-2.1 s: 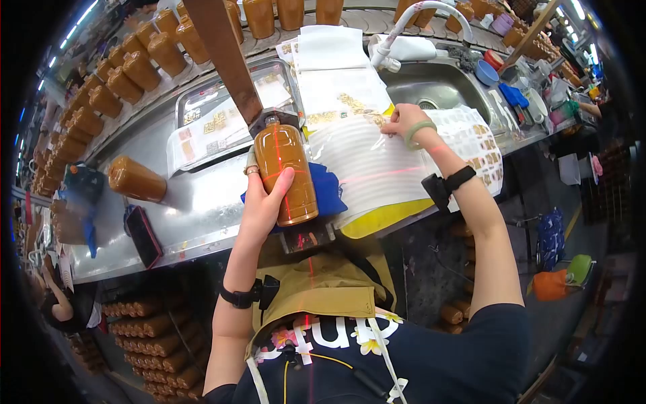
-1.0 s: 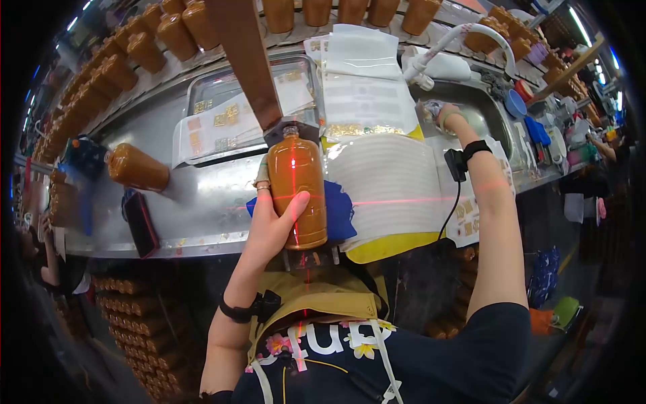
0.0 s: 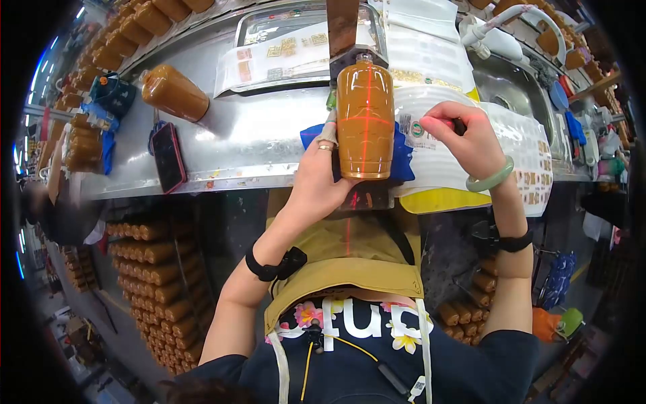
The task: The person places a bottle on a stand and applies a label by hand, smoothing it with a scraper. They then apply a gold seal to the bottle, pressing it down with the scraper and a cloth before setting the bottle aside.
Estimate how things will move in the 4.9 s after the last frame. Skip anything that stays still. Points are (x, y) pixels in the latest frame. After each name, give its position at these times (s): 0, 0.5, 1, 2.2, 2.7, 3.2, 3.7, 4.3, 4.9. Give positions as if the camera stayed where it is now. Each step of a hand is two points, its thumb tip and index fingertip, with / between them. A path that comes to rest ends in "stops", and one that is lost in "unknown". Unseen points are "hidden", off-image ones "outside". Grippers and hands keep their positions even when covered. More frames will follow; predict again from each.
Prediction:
clear label with green emblem: (417, 129) (376, 150) (369, 154) stops
dark green scraper: (458, 126) (432, 137) (424, 152) stops
left hand: (359, 173)/(335, 115) (363, 145)/(372, 125) (345, 149)/(341, 130) (339, 146)/(335, 134) stops
right hand: (424, 124)/(426, 126) (387, 137)/(388, 138) (396, 151)/(401, 152) (396, 148)/(395, 153) stops

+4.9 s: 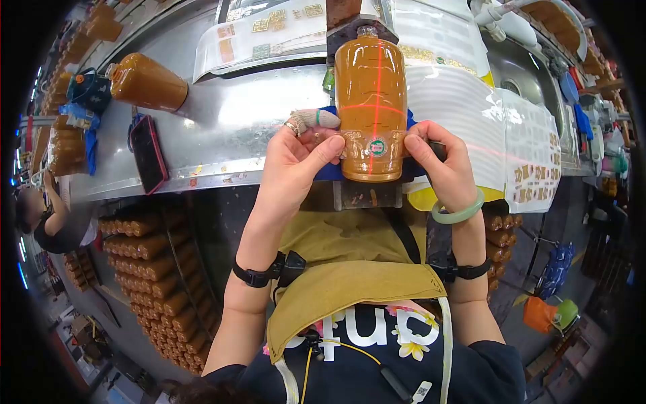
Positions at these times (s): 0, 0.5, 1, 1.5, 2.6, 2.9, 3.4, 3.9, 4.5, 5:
clear label with green emblem: (376, 147) (377, 148) (377, 148) (377, 148) (396, 145) (360, 148) (355, 145) (357, 145) (374, 148) (382, 148)
dark green scraper: (437, 151) (438, 151) (438, 152) (442, 145) (425, 161) (426, 171) (431, 148) (426, 151) (414, 161) (431, 140)
right hand: (408, 140)/(404, 145) (407, 142)/(406, 147) (407, 142)/(405, 147) (415, 138)/(415, 134) (373, 182)/(412, 106) (370, 194)/(406, 103) (398, 141)/(403, 109) (434, 130)/(431, 105) (422, 136)/(422, 123) (435, 124)/(433, 114)

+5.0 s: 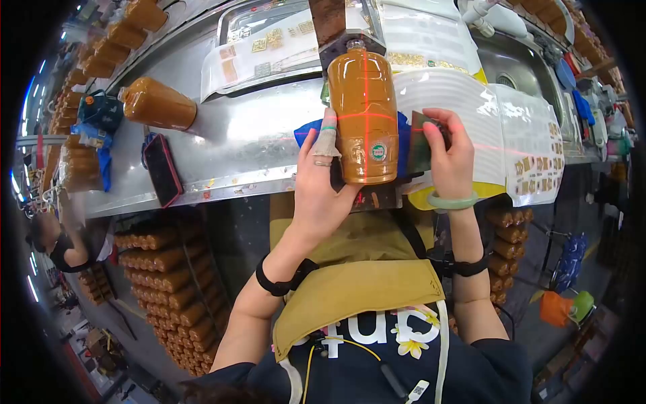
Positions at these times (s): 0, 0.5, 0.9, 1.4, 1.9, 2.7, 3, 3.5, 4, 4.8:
clear label with green emblem: (376, 153) (376, 152) (380, 149) (377, 150) (376, 150) (380, 149) (368, 150) (364, 148) (359, 146) (366, 149)
dark green scraper: (424, 141) (418, 149) (432, 145) (424, 137) (423, 131) (427, 122) (391, 127) (348, 160) (357, 143) (371, 141)
left hand: (365, 181)/(329, 114) (361, 163)/(326, 112) (371, 182)/(338, 107) (357, 141)/(329, 96) (353, 145)/(329, 98) (362, 180)/(355, 138) (353, 174)/(338, 142) (369, 173)/(305, 122) (363, 179)/(316, 127) (366, 180)/(324, 121)
right hand: (426, 125)/(425, 116) (425, 128)/(420, 113) (437, 128)/(433, 115) (429, 136)/(434, 101) (428, 132)/(433, 106) (437, 127)/(439, 112) (396, 163)/(381, 149) (371, 166)/(355, 157) (385, 148)/(370, 146) (387, 147)/(382, 131)

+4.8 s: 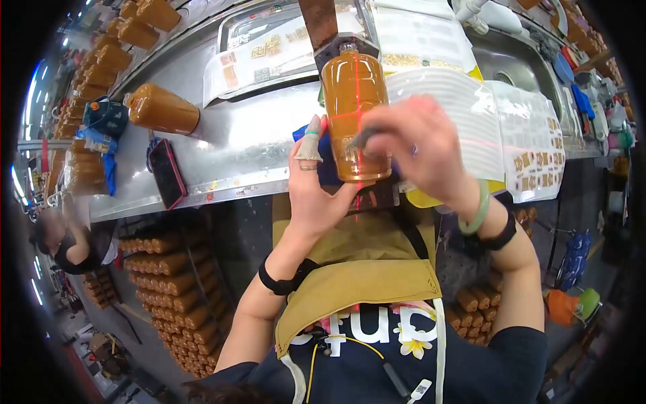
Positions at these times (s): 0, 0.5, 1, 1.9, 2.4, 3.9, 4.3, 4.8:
clear label with green emblem: (361, 147) (364, 151) (365, 151) (352, 149) (347, 152) (368, 150) (366, 154) (356, 158)
dark green scraper: (363, 138) (437, 97) (428, 122) (351, 169) (348, 150) (464, 89) (429, 60) (479, 64)
left hand: (363, 178)/(319, 121) (356, 184)/(345, 149) (376, 179)/(336, 144) (362, 165)/(329, 122) (357, 175)/(321, 122) (365, 176)/(333, 111) (366, 172)/(328, 107) (358, 173)/(324, 114)
right hand: (379, 143)/(373, 128) (442, 87)/(449, 73) (435, 109)/(436, 94) (383, 170)/(368, 162) (383, 163)/(370, 154) (460, 82)/(462, 52) (406, 55)/(416, 60) (553, 117)/(554, 118)

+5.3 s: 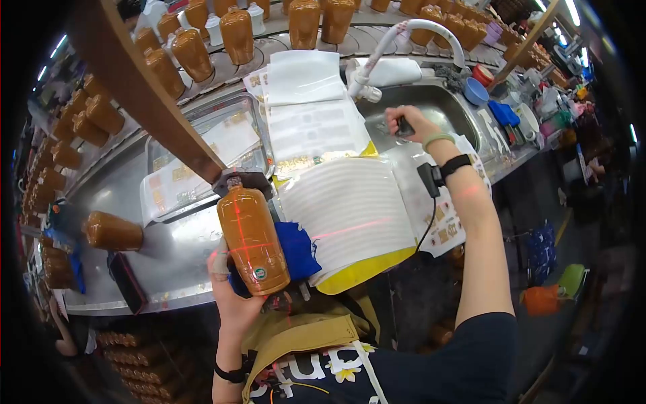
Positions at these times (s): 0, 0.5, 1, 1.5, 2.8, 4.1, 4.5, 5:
dark green scraper: (404, 126) hidden hidden hidden (269, 192) (282, 215) (281, 216) (267, 188)
gold seal decal with red oval: (436, 214) (435, 214) (407, 161) (394, 136) (275, 221) (279, 226) stops
left hand: (268, 281)/(226, 240) (270, 281)/(224, 241) (267, 281)/(225, 242) (270, 282)/(223, 237) (250, 250)/(227, 211) (234, 228)/(219, 199) (234, 229)/(220, 200) (241, 228)/(221, 201)
right hand: (391, 116)/(389, 113) (450, 223)/(445, 204) (415, 163)/(401, 146) (388, 133)/(397, 132) (237, 200)/(245, 189) (252, 223)/(257, 188) (251, 223)/(255, 188) (239, 198)/(248, 195)

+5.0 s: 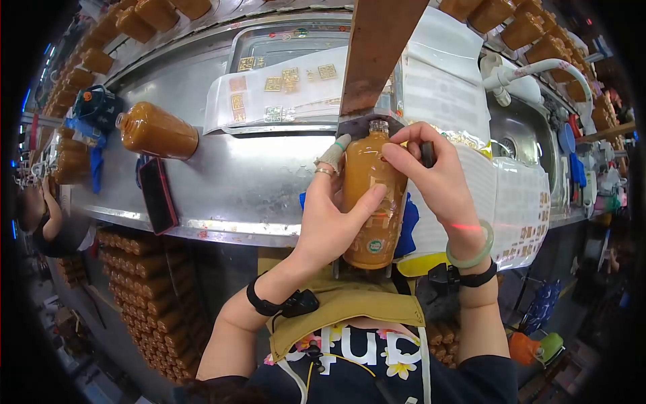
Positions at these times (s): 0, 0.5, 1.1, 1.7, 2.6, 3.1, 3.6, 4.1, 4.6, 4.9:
dark green scraper: (427, 155) (425, 127) (416, 112) (422, 213) (422, 172) (430, 182) (419, 170) (395, 212) (432, 194) (442, 186)
left hand: (381, 189)/(348, 141) (382, 189)/(348, 139) (374, 186)/(350, 142) (380, 219)/(343, 150) (394, 213)/(354, 157) (396, 215)/(353, 164) (391, 212)/(359, 170) (359, 234)/(336, 166) (341, 196)/(348, 162) (329, 185)/(338, 156)
right hand: (389, 151)/(392, 149) (426, 119)/(421, 93) (436, 102)/(417, 87) (387, 214)/(406, 166) (435, 176)/(426, 167) (437, 184)/(435, 153) (433, 176)/(425, 162) (401, 245)/(386, 241) (432, 194)/(454, 166) (439, 187)/(451, 164)

